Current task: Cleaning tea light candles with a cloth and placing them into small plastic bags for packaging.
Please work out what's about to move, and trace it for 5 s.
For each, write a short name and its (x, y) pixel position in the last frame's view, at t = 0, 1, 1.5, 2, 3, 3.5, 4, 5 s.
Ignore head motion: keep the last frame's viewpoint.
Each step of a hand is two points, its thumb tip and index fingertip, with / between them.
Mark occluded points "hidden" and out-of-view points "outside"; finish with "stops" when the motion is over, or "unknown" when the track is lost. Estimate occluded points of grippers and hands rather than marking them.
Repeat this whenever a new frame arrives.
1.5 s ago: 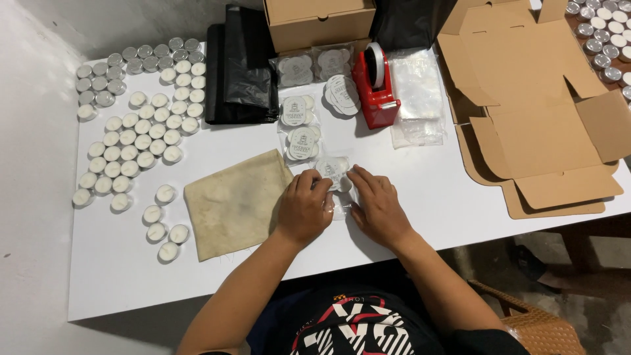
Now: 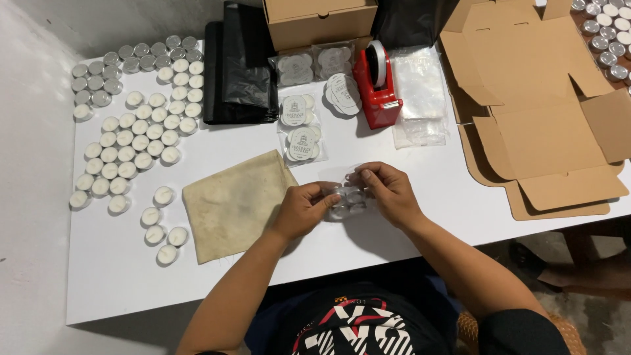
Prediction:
clear bag of tea lights with label: (346, 198) (344, 205) (346, 208) (348, 215) (354, 210) stops
left hand: (339, 197)/(337, 192) (320, 190)/(325, 187) (326, 196)/(328, 196) (328, 205)/(331, 207) (353, 230)/(353, 213) stops
right hand: (362, 171)/(351, 170) (366, 185)/(360, 183) (364, 189)/(361, 185) (364, 206)/(364, 202) (369, 191)/(361, 182) (391, 91)/(389, 97) (399, 99)/(395, 115) (385, 132)/(389, 131)

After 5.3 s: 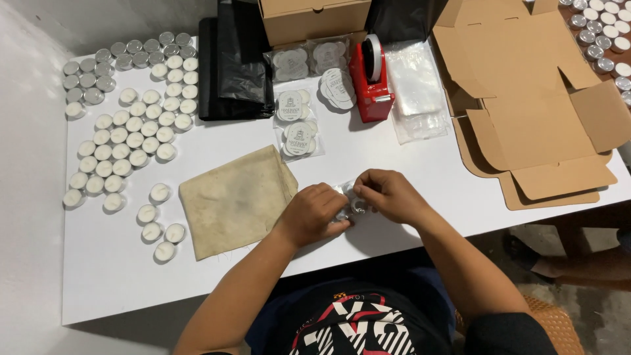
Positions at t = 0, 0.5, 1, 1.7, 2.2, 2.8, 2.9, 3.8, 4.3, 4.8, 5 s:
clear bag of tea lights with label: (352, 202) (348, 202) (345, 202) (346, 202) (347, 192) (326, 181) (325, 182) (328, 177) (329, 176) (324, 179) (325, 180)
left hand: (350, 220)/(344, 204) (349, 220)/(339, 209) (348, 219)/(339, 209) (357, 229)/(335, 205) (329, 186)/(311, 183) (311, 171)/(320, 165) (308, 169)/(320, 166) (308, 168)/(321, 157) (316, 187)/(317, 151) (311, 177)/(313, 153) (307, 175)/(314, 157)
right hand: (356, 190)/(356, 192) (350, 192)/(355, 196) (351, 192)/(360, 200) (358, 204)/(370, 186) (352, 204)/(348, 185) (341, 187)/(350, 141) (346, 173)/(345, 147) (345, 163)/(337, 161) (342, 164)/(334, 155) (336, 169)/(329, 158) (335, 171)/(329, 161)

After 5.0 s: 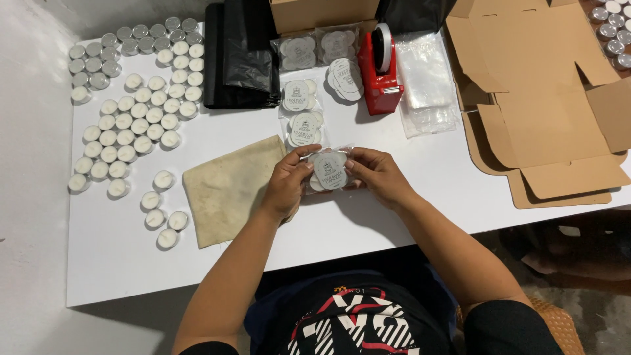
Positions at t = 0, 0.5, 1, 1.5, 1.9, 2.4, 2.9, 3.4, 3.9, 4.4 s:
clear bag of tea lights with label: (329, 170) (328, 172) (333, 174) (306, 90) (297, 85) stops
left hand: (312, 165)/(319, 147) (315, 170)/(323, 151) (317, 162)/(323, 145) (321, 173)/(325, 157) (326, 176)/(328, 160) (323, 172)/(323, 172) (315, 164)/(314, 165) (318, 167)/(317, 168) stops
right hand: (340, 162)/(334, 151) (343, 174)/(337, 152) (340, 177)/(339, 141) (312, 90)/(318, 62) (306, 89)/(304, 85) (423, 124)/(427, 121) (434, 118)/(434, 110) (430, 118)/(433, 104) (425, 122)/(428, 114) (427, 124)/(428, 114)

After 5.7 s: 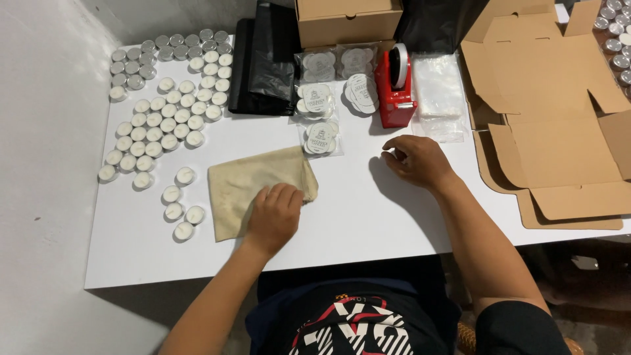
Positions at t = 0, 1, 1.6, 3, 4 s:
clear bag of tea lights with label: (320, 137) (347, 140) (315, 136) stops
beige folded cloth: (259, 190) (311, 225) (312, 225) (320, 212) (320, 210)
white tea light candle: (195, 215) (195, 215) (195, 215) hidden (313, 201)
left hand: (296, 200)/(296, 200) (317, 216)/(295, 181) (315, 214)/(297, 183) (247, 198)/(242, 178) (324, 215)/(326, 191)
right hand: (388, 154)/(387, 148) (345, 159)/(361, 144) (326, 155)/(328, 140) (335, 223)/(328, 185) (335, 221)/(330, 184)

